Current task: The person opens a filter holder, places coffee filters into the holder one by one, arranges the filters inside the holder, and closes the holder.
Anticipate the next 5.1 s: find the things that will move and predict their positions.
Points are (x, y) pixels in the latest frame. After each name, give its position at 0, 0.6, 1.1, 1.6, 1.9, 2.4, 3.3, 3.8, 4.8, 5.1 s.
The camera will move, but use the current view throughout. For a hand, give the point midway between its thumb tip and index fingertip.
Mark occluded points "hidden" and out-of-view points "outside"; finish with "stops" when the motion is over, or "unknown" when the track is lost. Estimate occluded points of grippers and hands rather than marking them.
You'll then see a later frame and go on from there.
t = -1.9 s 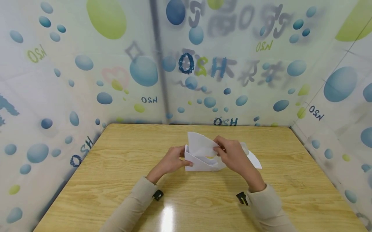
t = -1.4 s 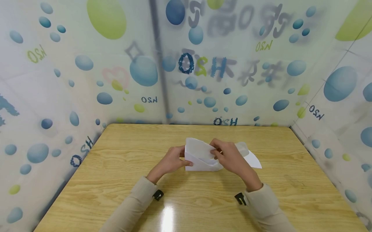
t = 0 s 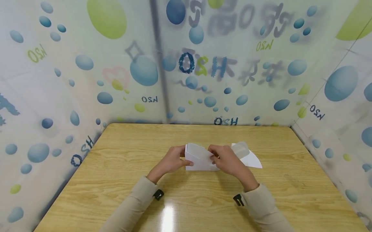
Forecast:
right hand: (207, 158) (204, 160) (204, 162) (200, 163) (198, 162) (196, 160) (200, 156) (202, 154) (228, 134) (240, 129)

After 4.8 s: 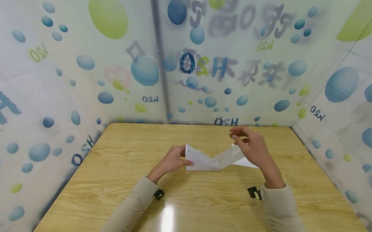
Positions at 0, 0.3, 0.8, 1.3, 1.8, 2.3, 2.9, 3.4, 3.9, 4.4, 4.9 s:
white paper coffee filter: (244, 161) (244, 161) (244, 161) (244, 161) (244, 161) (246, 159) (246, 159) (246, 159) (249, 157) stops
right hand: (228, 134) (241, 129) (257, 131) (257, 143) (255, 157) (256, 161) (255, 163) (256, 161) (259, 158) (261, 154) (262, 153)

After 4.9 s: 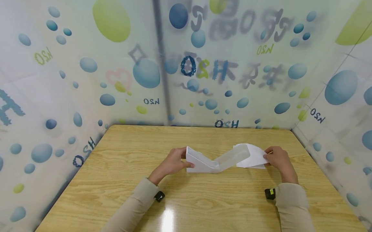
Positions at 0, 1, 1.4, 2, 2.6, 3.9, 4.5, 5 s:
white paper coffee filter: (250, 157) (252, 155) (253, 151) (255, 145) (256, 138) (254, 128) (241, 131) (231, 135)
right hand: (263, 155) (263, 155) (265, 153) (267, 149) (268, 143) (266, 134) (253, 136) (242, 138)

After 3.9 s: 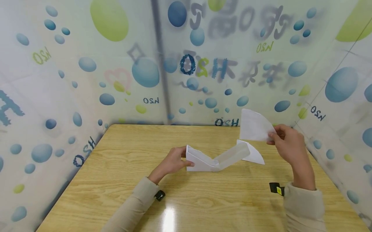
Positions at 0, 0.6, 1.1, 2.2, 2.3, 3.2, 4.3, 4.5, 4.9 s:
white paper coffee filter: (254, 127) (241, 129) (230, 133) (219, 137) (217, 138) (207, 144) (201, 147) stops
right hand: (266, 133) (253, 134) (242, 137) (231, 141) (230, 142) (219, 146) (212, 149) stops

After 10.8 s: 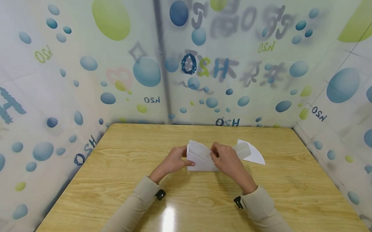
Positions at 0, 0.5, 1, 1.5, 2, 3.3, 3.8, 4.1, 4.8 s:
right hand: (208, 154) (207, 156) (207, 155) (207, 157) (207, 158) (208, 158) (213, 152) (222, 146) (247, 134)

